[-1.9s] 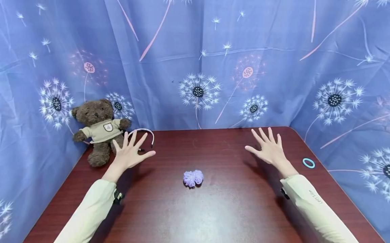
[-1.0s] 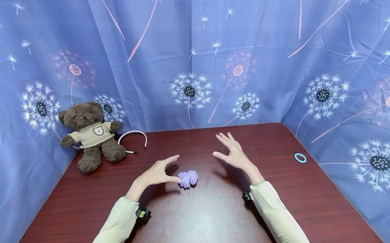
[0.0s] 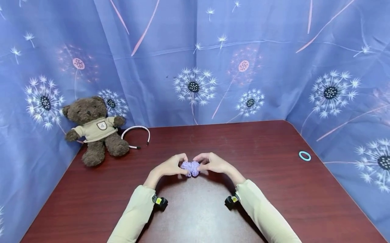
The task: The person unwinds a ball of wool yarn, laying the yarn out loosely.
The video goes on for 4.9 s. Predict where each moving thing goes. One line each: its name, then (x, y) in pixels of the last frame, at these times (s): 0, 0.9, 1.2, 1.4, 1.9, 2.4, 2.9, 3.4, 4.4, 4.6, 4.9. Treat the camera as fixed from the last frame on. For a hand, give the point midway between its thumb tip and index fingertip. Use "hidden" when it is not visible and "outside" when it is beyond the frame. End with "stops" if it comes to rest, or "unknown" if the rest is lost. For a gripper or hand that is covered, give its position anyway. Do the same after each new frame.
lavender ball of yarn: (191, 169) (193, 126) (193, 122) (193, 121) (194, 117) (193, 118) (194, 119) (193, 121) (193, 122) (192, 121) (188, 118)
left hand: (189, 169) (193, 126) (193, 124) (193, 122) (194, 120) (194, 121) (196, 122) (196, 123) (194, 123) (192, 122) (187, 120)
right hand: (198, 164) (203, 123) (205, 120) (203, 121) (200, 119) (201, 117) (200, 117) (201, 119) (203, 119) (203, 117) (206, 117)

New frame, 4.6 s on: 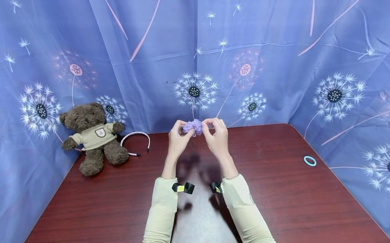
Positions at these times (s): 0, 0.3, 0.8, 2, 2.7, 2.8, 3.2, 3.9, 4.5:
lavender ball of yarn: (193, 127) (189, 124) (185, 121) (175, 125) (175, 137) (171, 131) (167, 130) (157, 128) (168, 125)
left hand: (193, 128) (188, 125) (184, 123) (173, 126) (172, 135) (169, 131) (164, 128) (153, 130) (165, 127)
right hand: (205, 123) (208, 123) (215, 123) (236, 119) (251, 119) (253, 119) (260, 121) (265, 120) (237, 118)

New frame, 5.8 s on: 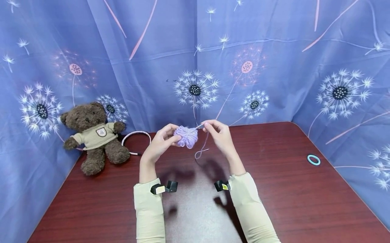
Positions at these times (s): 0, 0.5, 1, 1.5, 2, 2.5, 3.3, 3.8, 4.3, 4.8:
lavender ball of yarn: (186, 136) (178, 125) (169, 128) (168, 131) (171, 130) (183, 131) (184, 129) (185, 133) (179, 129) (174, 127)
left hand: (183, 134) (174, 127) (165, 128) (164, 128) (168, 127) (180, 128) (185, 129) (191, 127) (186, 128) (180, 125)
right hand: (205, 124) (213, 121) (230, 117) (245, 115) (236, 117) (199, 126) (194, 129) (193, 130) (195, 129) (204, 126)

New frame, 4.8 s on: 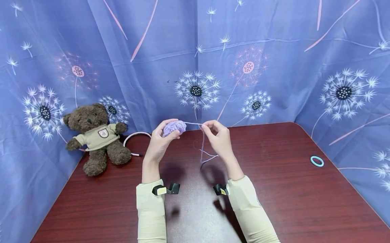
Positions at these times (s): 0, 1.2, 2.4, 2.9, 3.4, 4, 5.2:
lavender ball of yarn: (175, 128) (170, 128) (163, 126) (158, 126) (151, 124) (148, 125) (179, 127)
left hand: (181, 126) (175, 125) (166, 124) (157, 120) (149, 120) (150, 120) (181, 125)
right hand: (205, 126) (230, 118) (253, 117) (256, 117) (259, 118) (260, 119) (189, 133)

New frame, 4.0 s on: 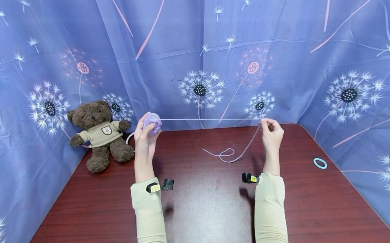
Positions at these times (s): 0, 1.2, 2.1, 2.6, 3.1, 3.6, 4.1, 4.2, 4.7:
lavender ball of yarn: (152, 124) (183, 126) (180, 129) (178, 128) (175, 127) (177, 125) (169, 123) (167, 123) (178, 123)
left hand: (154, 118) (185, 124) (183, 129) (181, 126) (178, 125) (181, 128) (173, 123) (171, 124) (182, 125)
right hand: (265, 120) (193, 132) (232, 120) (246, 116) (254, 116) (256, 116) (264, 116) (267, 116) (242, 115)

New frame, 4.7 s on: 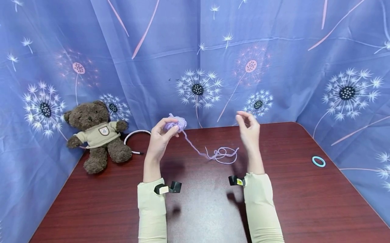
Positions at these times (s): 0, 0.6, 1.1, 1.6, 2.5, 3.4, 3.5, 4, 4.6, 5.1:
lavender ball of yarn: (175, 124) (179, 125) (176, 124) (174, 124) (174, 124) (170, 126) (170, 126) (161, 125) (165, 125) (182, 127)
left hand: (179, 125) (184, 125) (181, 125) (179, 125) (179, 124) (170, 120) (169, 120) (161, 121) (169, 123) (184, 124)
right hand: (240, 114) (188, 133) (205, 128) (226, 119) (244, 117) (244, 118) (244, 118) (248, 118) (251, 119) (214, 124)

